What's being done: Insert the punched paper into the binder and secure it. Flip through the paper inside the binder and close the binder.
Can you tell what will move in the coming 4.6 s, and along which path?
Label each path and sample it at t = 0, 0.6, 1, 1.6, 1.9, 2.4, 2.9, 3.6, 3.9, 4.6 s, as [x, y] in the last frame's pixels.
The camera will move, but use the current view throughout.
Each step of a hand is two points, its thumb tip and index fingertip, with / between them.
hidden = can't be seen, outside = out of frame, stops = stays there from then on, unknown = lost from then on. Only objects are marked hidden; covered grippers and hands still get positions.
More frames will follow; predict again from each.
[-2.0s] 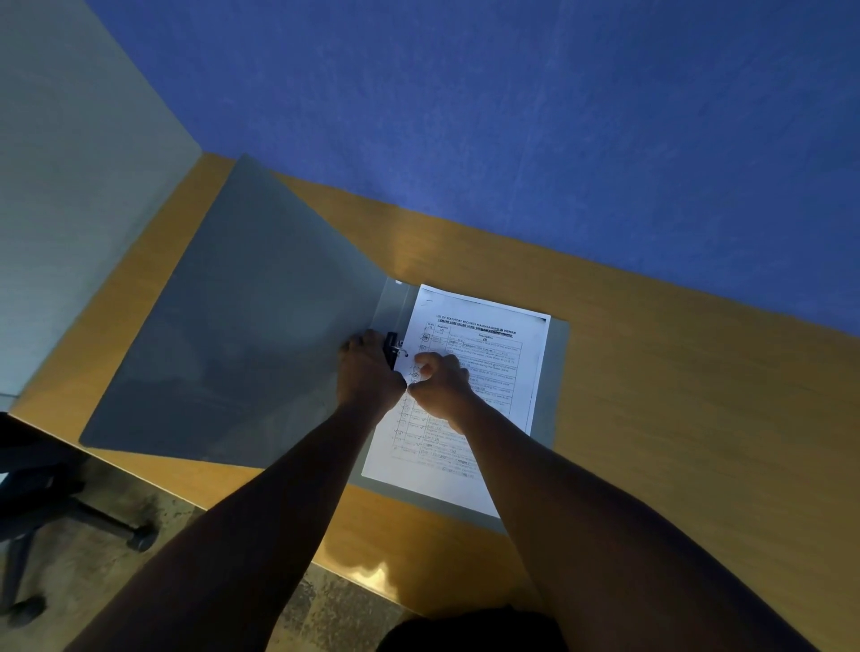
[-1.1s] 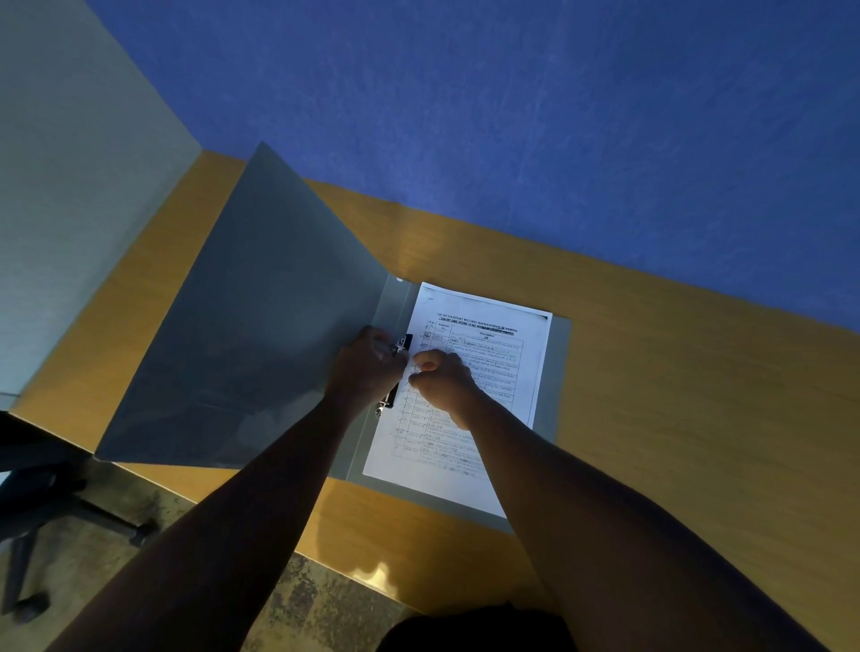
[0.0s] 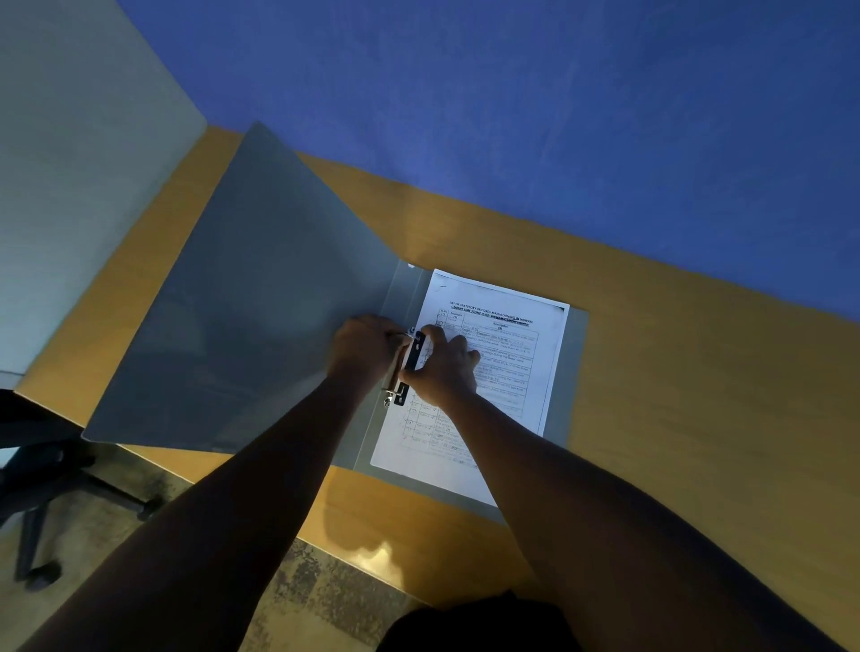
left hand: [400, 330]/[403, 329] [397, 328]/[402, 327] [393, 331]/[400, 332] [395, 336]/[395, 331] [396, 329]/[403, 306] [500, 346]/[498, 321] [523, 366]/[500, 332] [550, 362]/[500, 325] [547, 367]/[499, 325] [481, 326]/[472, 330]
right hand: [406, 367]/[422, 334] [405, 373]/[422, 335] [402, 376]/[418, 337] [411, 371]/[437, 326] [466, 358]/[494, 335] [545, 372]/[560, 356] [549, 374]/[572, 367] [575, 333]/[533, 370] [560, 337]/[519, 366] [543, 355]/[534, 369]

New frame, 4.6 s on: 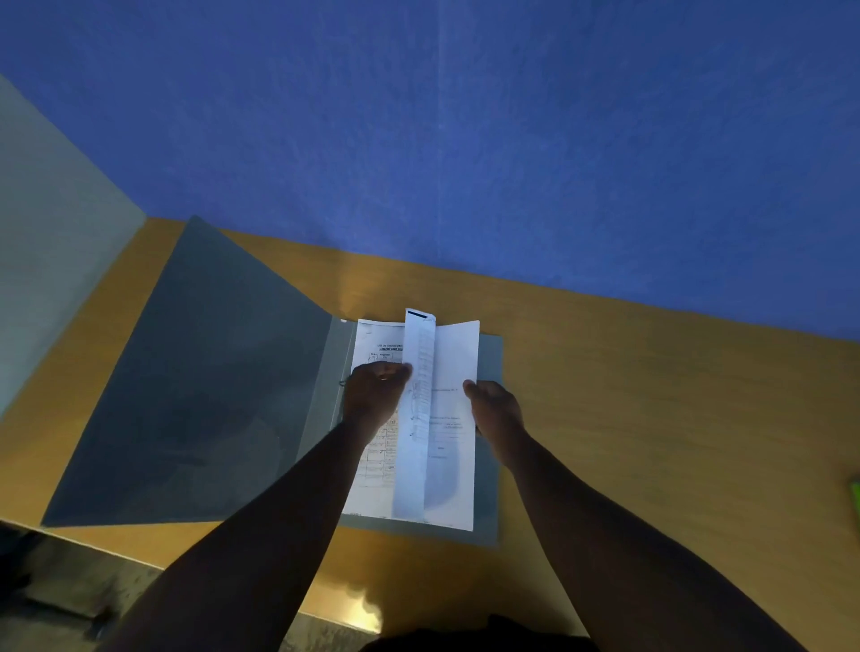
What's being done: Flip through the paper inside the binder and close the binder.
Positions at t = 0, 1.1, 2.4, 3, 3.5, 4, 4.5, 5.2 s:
stack of punched printed papers: [414, 421] [407, 423] [408, 421] [399, 420] [404, 423] [401, 424] [402, 423] [388, 418]
left hand: [409, 363]/[404, 368] [458, 374]/[435, 375] [411, 367]/[407, 368] [377, 366]/[378, 352] [449, 368]/[424, 361] [446, 373]/[422, 359] [417, 371]/[414, 367] [326, 348]/[323, 356]
right hand: [466, 381]/[461, 394] [456, 379]/[444, 381] [456, 376]/[452, 380] [455, 375]/[449, 382] [459, 375]/[442, 379] [451, 376]/[436, 380] [451, 378]/[442, 379] [466, 399]/[464, 413]

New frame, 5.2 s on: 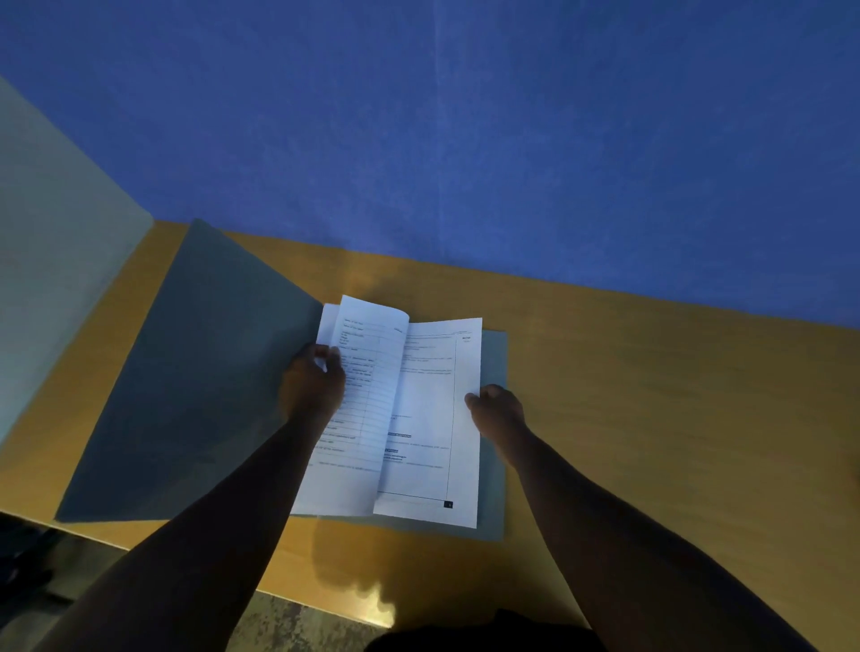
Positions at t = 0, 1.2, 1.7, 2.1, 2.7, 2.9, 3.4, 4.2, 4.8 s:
grey ring binder: [269, 402] [269, 402] [269, 402] [269, 402] [269, 402] [269, 402] [284, 407] [309, 415] [406, 422]
stack of punched printed papers: [394, 415] [385, 417] [403, 421] [415, 422] stops
left hand: [332, 347]/[329, 354] [379, 357]/[369, 345] [378, 357]/[377, 350] [369, 361]/[372, 351] [329, 316]/[331, 303] [311, 283]/[305, 259] [268, 275]/[212, 219] [312, 207]/[288, 231] [429, 271]/[420, 292]
right hand: [471, 395]/[470, 409] [402, 387]/[401, 375] [457, 362]/[443, 385] [490, 398]/[482, 397] [486, 402]/[476, 405] [479, 403]/[479, 403] [481, 407]/[485, 398] [487, 416]/[485, 406] [506, 397]/[498, 403]

